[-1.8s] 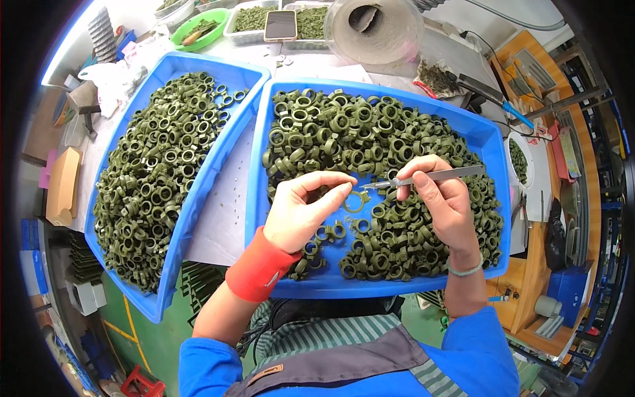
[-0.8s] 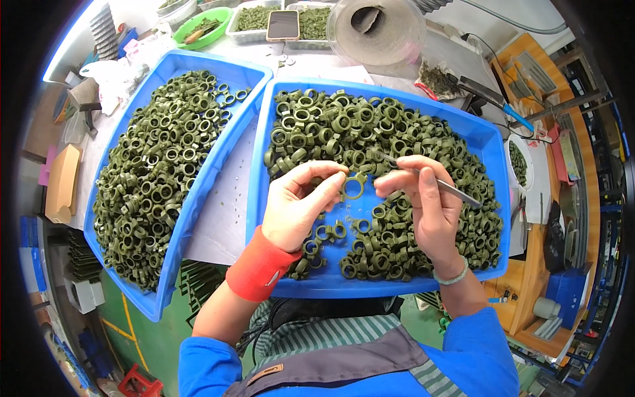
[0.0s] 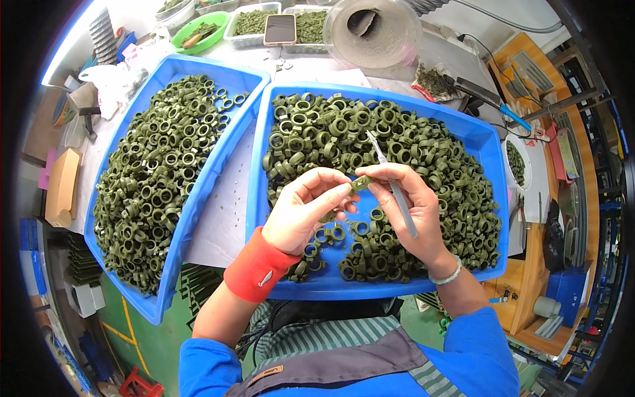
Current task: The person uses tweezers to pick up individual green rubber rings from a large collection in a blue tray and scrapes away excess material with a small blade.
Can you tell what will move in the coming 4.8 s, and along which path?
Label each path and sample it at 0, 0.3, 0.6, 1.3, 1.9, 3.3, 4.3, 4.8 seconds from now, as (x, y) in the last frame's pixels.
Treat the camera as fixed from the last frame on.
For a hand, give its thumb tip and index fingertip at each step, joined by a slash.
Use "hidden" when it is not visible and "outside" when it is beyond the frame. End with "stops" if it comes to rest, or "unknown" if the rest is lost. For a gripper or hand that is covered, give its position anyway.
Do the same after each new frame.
metal scalpel: (393, 185) (395, 182) (392, 184) (352, 234) (393, 188) (403, 182) (399, 184) (406, 182)
green rubber ring: (360, 184) (360, 183) (359, 185) (294, 191) hidden hidden hidden hidden
green rubber ring: hidden hidden hidden hidden (354, 193) (358, 186) (362, 189) (366, 196)
left hand: (342, 190)/(349, 182) (345, 195)/(343, 177) (344, 194)/(346, 174) (295, 155)/(290, 182) (341, 187)/(345, 185) (345, 199)/(346, 178) (348, 201)/(351, 186) (350, 207)/(353, 189)
right hand: (375, 188)/(369, 173) (378, 186)/(373, 170) (376, 183)/(370, 174) (337, 239)/(339, 225) (363, 195)/(374, 187) (370, 197)/(380, 173) (370, 198)/(382, 180) (382, 195)/(390, 182)

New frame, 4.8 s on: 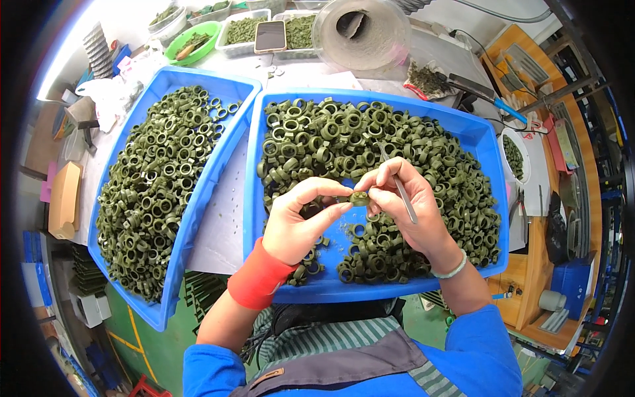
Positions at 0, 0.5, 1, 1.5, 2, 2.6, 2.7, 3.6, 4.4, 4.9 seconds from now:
metal scalpel: (398, 183) (397, 184) (399, 190) (390, 189) (417, 176) (401, 201) (395, 208) (351, 201) (381, 183) (350, 193)
green rubber ring: (359, 198) (364, 208) (355, 192) (354, 185) (345, 185) (338, 178) (335, 176) (316, 164) hidden hidden
green rubber ring: hidden hidden hidden hidden hidden hidden hidden (327, 202) (347, 196) hidden
left hand: (344, 210)/(345, 192) (349, 218)/(351, 202) (339, 201)/(341, 186) (337, 199)/(337, 179) (338, 200)/(342, 173) (337, 197)/(336, 164) (335, 196)/(333, 162) (315, 178)/(316, 150) (349, 213)/(346, 179) (301, 169)/(308, 172)
right hand: (374, 196)/(382, 183) (380, 198)/(384, 186) (364, 206)/(376, 195) (360, 204)/(370, 184) (414, 165)/(390, 150) (385, 196)/(378, 193) (372, 208)/(372, 198) (338, 212)/(341, 199) (356, 191)/(355, 180) (349, 208)/(347, 197)

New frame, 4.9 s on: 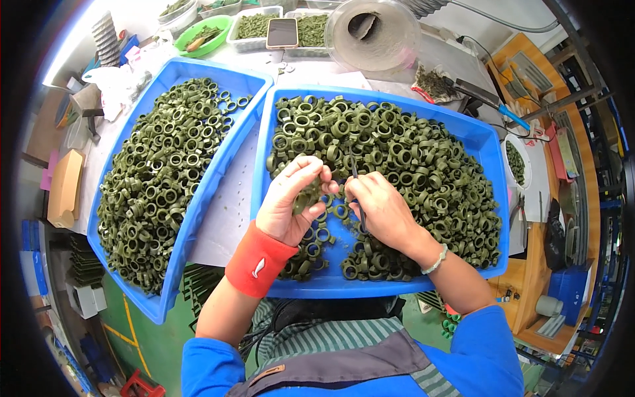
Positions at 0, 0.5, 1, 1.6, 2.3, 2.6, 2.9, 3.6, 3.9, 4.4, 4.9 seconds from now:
metal scalpel: (357, 191) (380, 180) (398, 183) (398, 181) (426, 172) (413, 181) (413, 180) (399, 204) (387, 189) (392, 181) (392, 183)
green rubber ring: hidden (352, 189) (357, 181) (360, 180) (353, 200) (353, 206) (352, 210) (338, 189) (350, 186) (363, 184) (364, 187)
left hand: (313, 164)/(318, 167) (345, 188)/(344, 176) (340, 184)/(341, 179) (342, 190)/(345, 174) (344, 189)/(352, 180) (347, 193)/(357, 189) (350, 196)/(360, 190) (335, 181)/(342, 170) (336, 181)/(342, 165) (346, 196)/(351, 178) (348, 199)/(352, 181)
right hand: (355, 205)/(354, 194) (364, 201)/(368, 183) (372, 189)/(373, 176) (373, 188)/(376, 163) (431, 160)/(407, 153) (404, 181)/(397, 181) (400, 180)/(389, 181) (386, 201)/(375, 200) (361, 201)/(362, 186) (368, 195)/(371, 183) (371, 196)/(370, 187)

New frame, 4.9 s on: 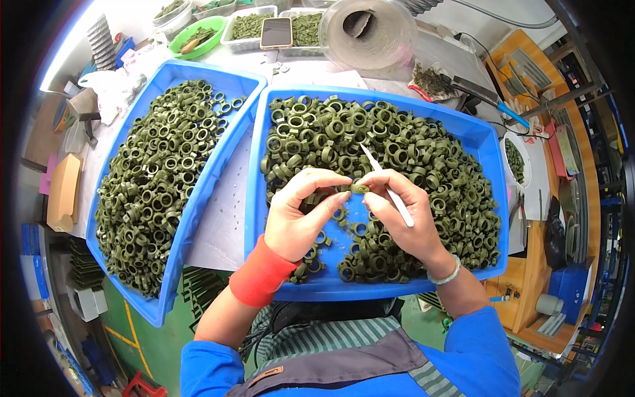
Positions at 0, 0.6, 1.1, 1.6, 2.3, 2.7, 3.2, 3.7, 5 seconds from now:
metal scalpel: (387, 185) (386, 189) (379, 194) (384, 187) (372, 185) (385, 184) (360, 196) (366, 189) (384, 185)
green rubber ring: hidden hidden hidden hidden (342, 197) (346, 197) (330, 202) (324, 195) (347, 193)
left hand: (342, 201)/(346, 183) (345, 204)/(349, 184) (341, 200)/(353, 196) (307, 163)/(307, 156) (338, 204)/(339, 187) (337, 202)/(341, 185) (328, 208)/(327, 194) (305, 187)/(315, 180) (336, 204)/(339, 195)
right hand: (366, 198)/(364, 188) (365, 206)/(362, 192) (360, 216)/(356, 198) (362, 201)/(360, 180) (345, 216)/(355, 189) (362, 200)/(361, 184) (337, 219)/(340, 200) (342, 210)/(347, 199) (360, 206)/(358, 194)

